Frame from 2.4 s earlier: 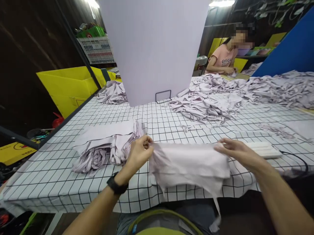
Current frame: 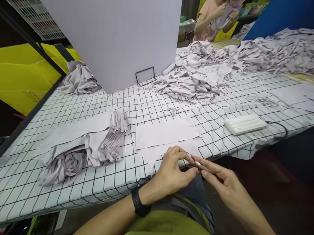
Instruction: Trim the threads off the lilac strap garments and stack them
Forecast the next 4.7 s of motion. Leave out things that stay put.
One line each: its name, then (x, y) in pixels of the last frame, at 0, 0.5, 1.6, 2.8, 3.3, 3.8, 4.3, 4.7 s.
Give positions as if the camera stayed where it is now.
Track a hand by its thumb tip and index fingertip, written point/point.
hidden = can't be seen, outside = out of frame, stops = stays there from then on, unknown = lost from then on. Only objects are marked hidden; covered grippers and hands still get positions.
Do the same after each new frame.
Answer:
lilac strap garment: (167, 138) (167, 138) (167, 130) (166, 129) (166, 130) (170, 134) (169, 139) (166, 144)
left hand: (196, 169)/(196, 168) (194, 165)/(191, 162) (183, 145)/(184, 145) (180, 137)/(179, 144) (180, 137)/(179, 144) (157, 140)/(162, 139) (159, 158)/(158, 155) (159, 157)/(157, 157)
right hand: (198, 168)/(190, 157) (197, 166)/(188, 153) (191, 151)/(191, 155) (180, 135)/(187, 146) (182, 133)/(189, 143) (171, 178)/(171, 180) (164, 198)/(165, 204) outside/(181, 224)

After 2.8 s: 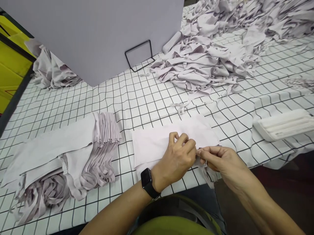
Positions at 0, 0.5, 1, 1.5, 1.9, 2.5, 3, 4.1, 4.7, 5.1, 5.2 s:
lilac strap garment: (172, 136) (171, 136) (178, 149) (177, 156) (174, 169) (172, 174) (177, 157) (175, 163) (176, 163) (171, 189) (172, 185)
left hand: (191, 148)/(190, 155) (191, 147)/(190, 156) (161, 158)/(166, 154) (164, 177)/(163, 171) (164, 175)/(161, 173) (163, 175)/(160, 173) (163, 176)/(160, 174) (164, 176)/(161, 173) (162, 174)/(160, 173) outside outside
right hand: (192, 150)/(202, 162) (195, 145)/(203, 157) (181, 204)/(179, 201) (173, 234)/outside outside outside (160, 206)/(161, 195) outside/(166, 233) outside outside outside

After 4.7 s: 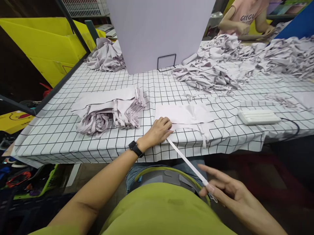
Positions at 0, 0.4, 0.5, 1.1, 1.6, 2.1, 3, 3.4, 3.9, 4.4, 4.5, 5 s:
orange-handled thread snips: hidden (211, 171) (207, 167) (186, 155) (187, 147) (188, 140) hidden hidden (185, 126) hidden hidden hidden
left hand: (172, 131)/(170, 131) (191, 155)/(195, 156) (190, 155)/(194, 157) (184, 142)/(179, 145) (182, 132)/(181, 140) (180, 130)/(179, 133) (170, 121)/(172, 123) (174, 120)/(175, 122) (174, 117)/(174, 123) (173, 118)/(173, 123) (172, 119)/(173, 123) (161, 110)/(164, 105)
right hand: (204, 181)/(196, 171) (201, 152)/(195, 155) (196, 148)/(191, 152) (184, 141)/(180, 139) (183, 138)/(180, 139) (178, 127)/(179, 137) (177, 121)/(181, 131) (175, 117)/(181, 126) (175, 118)/(181, 123) (177, 116)/(180, 126) (175, 119)/(176, 129) (204, 105)/(207, 108)

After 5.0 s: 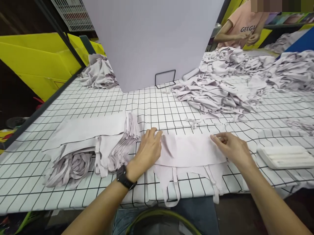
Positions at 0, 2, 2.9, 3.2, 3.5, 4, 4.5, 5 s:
lilac strap garment: (189, 155) (60, 199) (78, 137) stops
lilac strap garment: hidden hidden hidden (215, 97) (217, 101) (238, 126) (302, 116) (226, 129)
left hand: (158, 143)/(163, 135) outside (52, 122)/(55, 116) (140, 134)/(147, 133) (181, 128)/(187, 124) (213, 120)/(212, 122) (254, 98)/(229, 102) (211, 94)/(208, 95)
right hand: (213, 137)/(217, 141) (127, 133)/(133, 137) (150, 116)/(149, 117) (199, 98)/(203, 97) (212, 99)/(211, 106) (261, 92)/(239, 98) unknown

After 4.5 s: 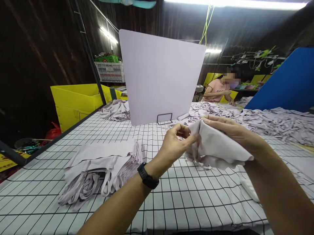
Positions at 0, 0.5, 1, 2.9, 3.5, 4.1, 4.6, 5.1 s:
lilac strap garment: (216, 145) (197, 153) (186, 178) (182, 170) (189, 198) (220, 188) outside outside
left hand: (201, 137)/(193, 138) (184, 134)/(184, 134) (182, 179)/(177, 176) (173, 170)/(167, 177) (170, 166)/(159, 168) (161, 146)/(155, 145) (183, 87)/(203, 90) (154, 188)/(155, 181)
right hand: (200, 120)/(201, 125) (202, 132)/(200, 136) (193, 171)/(192, 163) (201, 164)/(197, 159) (216, 175)/(219, 186) unknown

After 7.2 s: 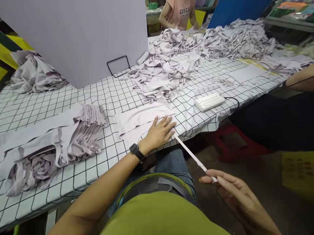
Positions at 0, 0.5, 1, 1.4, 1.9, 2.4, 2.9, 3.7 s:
lilac strap garment: (143, 122) (144, 119) (145, 117) (145, 117) (146, 116) (144, 114) stops
orange-handled thread snips: hidden hidden hidden hidden hidden (176, 127) (166, 121) (167, 121)
left hand: (174, 132)/(175, 124) (174, 147)/(179, 150) (170, 142)/(170, 144) (169, 140)/(169, 143) (167, 139)/(167, 140) (159, 119)/(160, 121) (161, 116)/(162, 118) (160, 116)/(160, 123)
right hand: (216, 175)/(204, 173) (180, 145)/(175, 138) (171, 140)/(166, 139) (170, 139)/(166, 138) (170, 139)/(167, 139) (169, 118)/(171, 121) (163, 113)/(164, 119) (160, 114)/(166, 120)

